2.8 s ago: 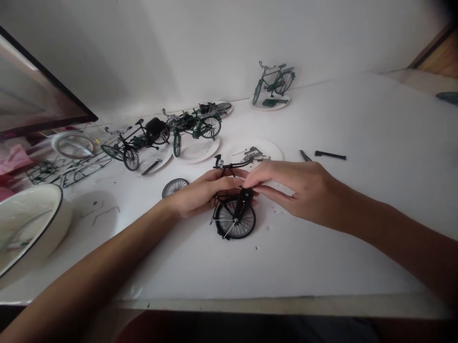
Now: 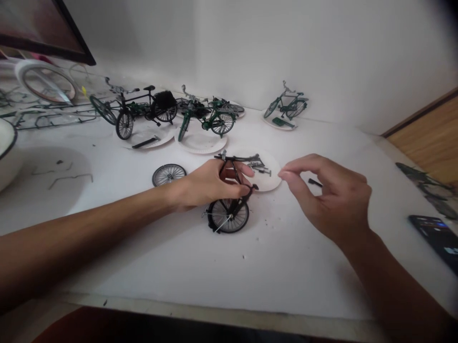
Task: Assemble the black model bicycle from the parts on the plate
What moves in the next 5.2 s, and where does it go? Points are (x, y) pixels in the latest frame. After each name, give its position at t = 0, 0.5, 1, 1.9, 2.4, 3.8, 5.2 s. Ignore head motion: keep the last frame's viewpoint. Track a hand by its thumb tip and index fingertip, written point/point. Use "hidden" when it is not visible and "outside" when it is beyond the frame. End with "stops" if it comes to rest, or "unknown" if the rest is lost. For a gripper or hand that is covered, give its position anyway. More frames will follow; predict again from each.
black model bicycle frame with rear wheel: (230, 195) (219, 174) (220, 174) (231, 184) (232, 186) (231, 189) (232, 190)
small screwdriver: hidden hidden hidden hidden hidden (301, 188) (270, 178)
left hand: (252, 188)/(251, 175) (240, 164)/(236, 154) (238, 165)/(240, 156) (248, 169)/(251, 167) (247, 171)/(252, 168) (246, 171)/(245, 169) (248, 174)/(251, 171)
right hand: (283, 176)/(282, 178) (262, 173)/(255, 170) (249, 164)/(242, 165) (253, 181)/(261, 177) (256, 181)/(257, 177) (297, 183)/(301, 184) (267, 188)/(269, 175)

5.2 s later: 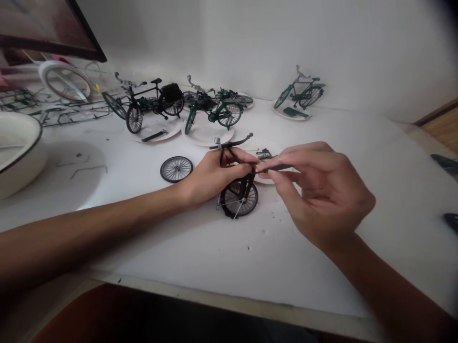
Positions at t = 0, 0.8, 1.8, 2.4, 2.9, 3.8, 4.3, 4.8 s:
black model bicycle frame with rear wheel: (238, 182) (238, 181) (238, 181) (238, 182) (238, 182) (242, 189) (243, 171) (242, 166)
small screwdriver: (278, 168) (277, 169) (277, 171) (280, 173) (268, 175) (270, 182) (269, 181) (267, 177)
left hand: (255, 165)/(258, 162) (254, 166)/(257, 163) (255, 166)/(257, 164) (255, 166)/(257, 164) (255, 167)/(257, 165) (253, 182)/(263, 169) (251, 178)/(267, 156) (247, 178)/(269, 155)
right hand: (274, 178)/(276, 162) (273, 177)/(274, 162) (272, 178)/(265, 169) (269, 178)/(272, 169) (274, 175)/(257, 168) (283, 187)/(273, 192) (271, 181)/(270, 203) (270, 178)/(255, 196)

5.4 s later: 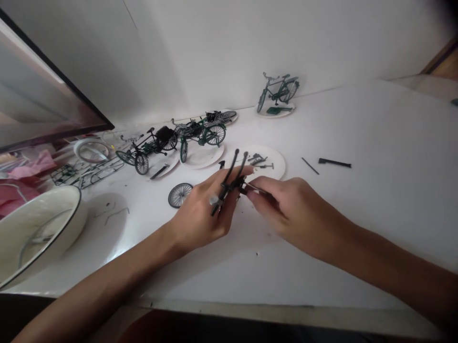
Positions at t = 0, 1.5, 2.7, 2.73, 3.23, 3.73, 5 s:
black model bicycle frame with rear wheel: (230, 188) (236, 186) (237, 185) (236, 184) (236, 182) (238, 184) (221, 257)
small screwdriver: (261, 191) (252, 185) hidden hidden (270, 172) (277, 172) (289, 161)
left hand: (234, 195)/(253, 170) (241, 191)/(253, 169) (243, 189)/(255, 167) (242, 189)/(253, 166) (243, 191)/(252, 162) (244, 194)/(252, 166) (233, 212)/(253, 198)
right hand: (248, 191)/(254, 206) (264, 195)/(258, 200) (247, 182)/(258, 199) (247, 181)/(256, 200) (251, 174)/(249, 174) (256, 166)/(252, 177) (232, 249)/(215, 200)

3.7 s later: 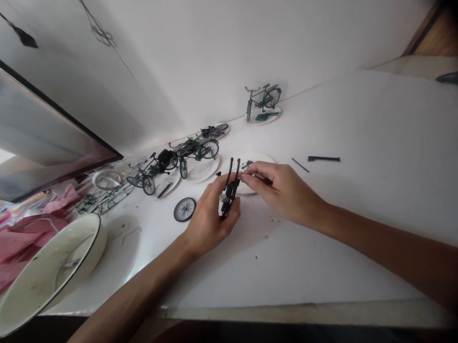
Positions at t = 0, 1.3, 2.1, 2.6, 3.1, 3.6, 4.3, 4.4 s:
black model bicycle frame with rear wheel: (230, 192) (213, 260) (238, 183) (254, 178) (264, 203) (262, 206) (269, 264) (268, 262)
spoked model bicycle front wheel: (185, 210) (185, 210) (185, 210) (197, 203) (211, 194) (214, 195) (223, 213) (220, 210)
small screwdriver: (260, 177) (277, 166) stops
left hand: (237, 201)/(239, 175) (212, 219)/(241, 205) unknown
right hand: (242, 175)/(242, 184) (220, 252)/(206, 210) (240, 173)/(243, 181) (249, 160)/(247, 168) (246, 178)/(245, 183) (245, 179)/(242, 182) (240, 221)/(233, 218) (240, 220)/(233, 214)

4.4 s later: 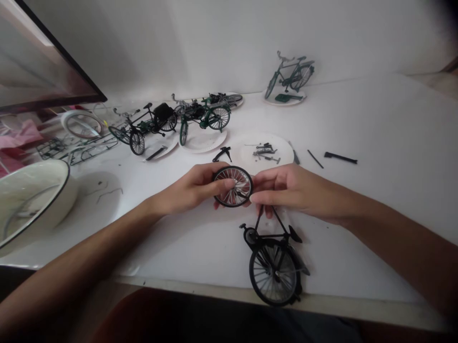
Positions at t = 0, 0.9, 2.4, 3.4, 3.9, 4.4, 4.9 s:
black model bicycle frame with rear wheel: (272, 250) (269, 245) (273, 249) (277, 254) (281, 256) (281, 263) (283, 263)
spoked model bicycle front wheel: (233, 186) (230, 193) (236, 199) (237, 201) (237, 207) (239, 209) (242, 211)
left hand: (238, 183)/(245, 184) (241, 185)/(249, 170) (243, 184)/(239, 188) (241, 185)/(239, 188) (243, 189)/(241, 190) stops
right hand: (249, 202)/(238, 194) (240, 195)/(243, 182) (242, 200)/(242, 187) (240, 205)/(238, 184) (241, 207)/(237, 186) (243, 214)/(232, 182) (243, 216)/(232, 185)

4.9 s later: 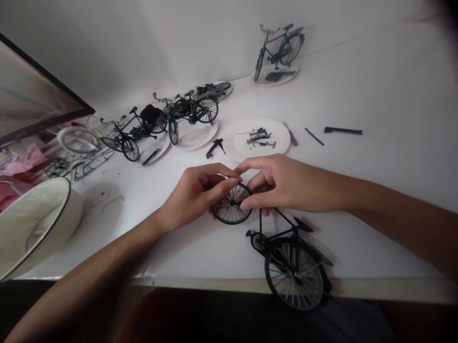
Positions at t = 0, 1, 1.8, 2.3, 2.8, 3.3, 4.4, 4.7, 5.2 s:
black model bicycle frame with rear wheel: (286, 251) (277, 240) (282, 244) (334, 202) (329, 200) (299, 193) (331, 196) (311, 186) (315, 184)
spoked model bicycle front wheel: (232, 203) (230, 190) (246, 181) (293, 147) (295, 144) (289, 135) (272, 176) (264, 160) (260, 156)
small black T-shaped bicycle part: (215, 147) (215, 147) (215, 147) (215, 147) (215, 147) (215, 147) (216, 145) (218, 137) (241, 148)
left hand: (240, 180)/(239, 183) (239, 184)/(231, 199) (242, 169)/(238, 183) (247, 129)/(252, 127) (242, 128)/(249, 126) (254, 162)/(264, 159) (212, 145)/(217, 141) (221, 137)/(230, 140) (252, 153)/(259, 149)
right hand: (239, 207)/(226, 177) (237, 176)/(247, 194) (250, 185)/(254, 198) (299, 152)/(299, 171) (298, 148)/(299, 167) (288, 137)/(284, 154) (292, 159)/(289, 149) (290, 145)/(291, 140) (295, 142)/(294, 131)

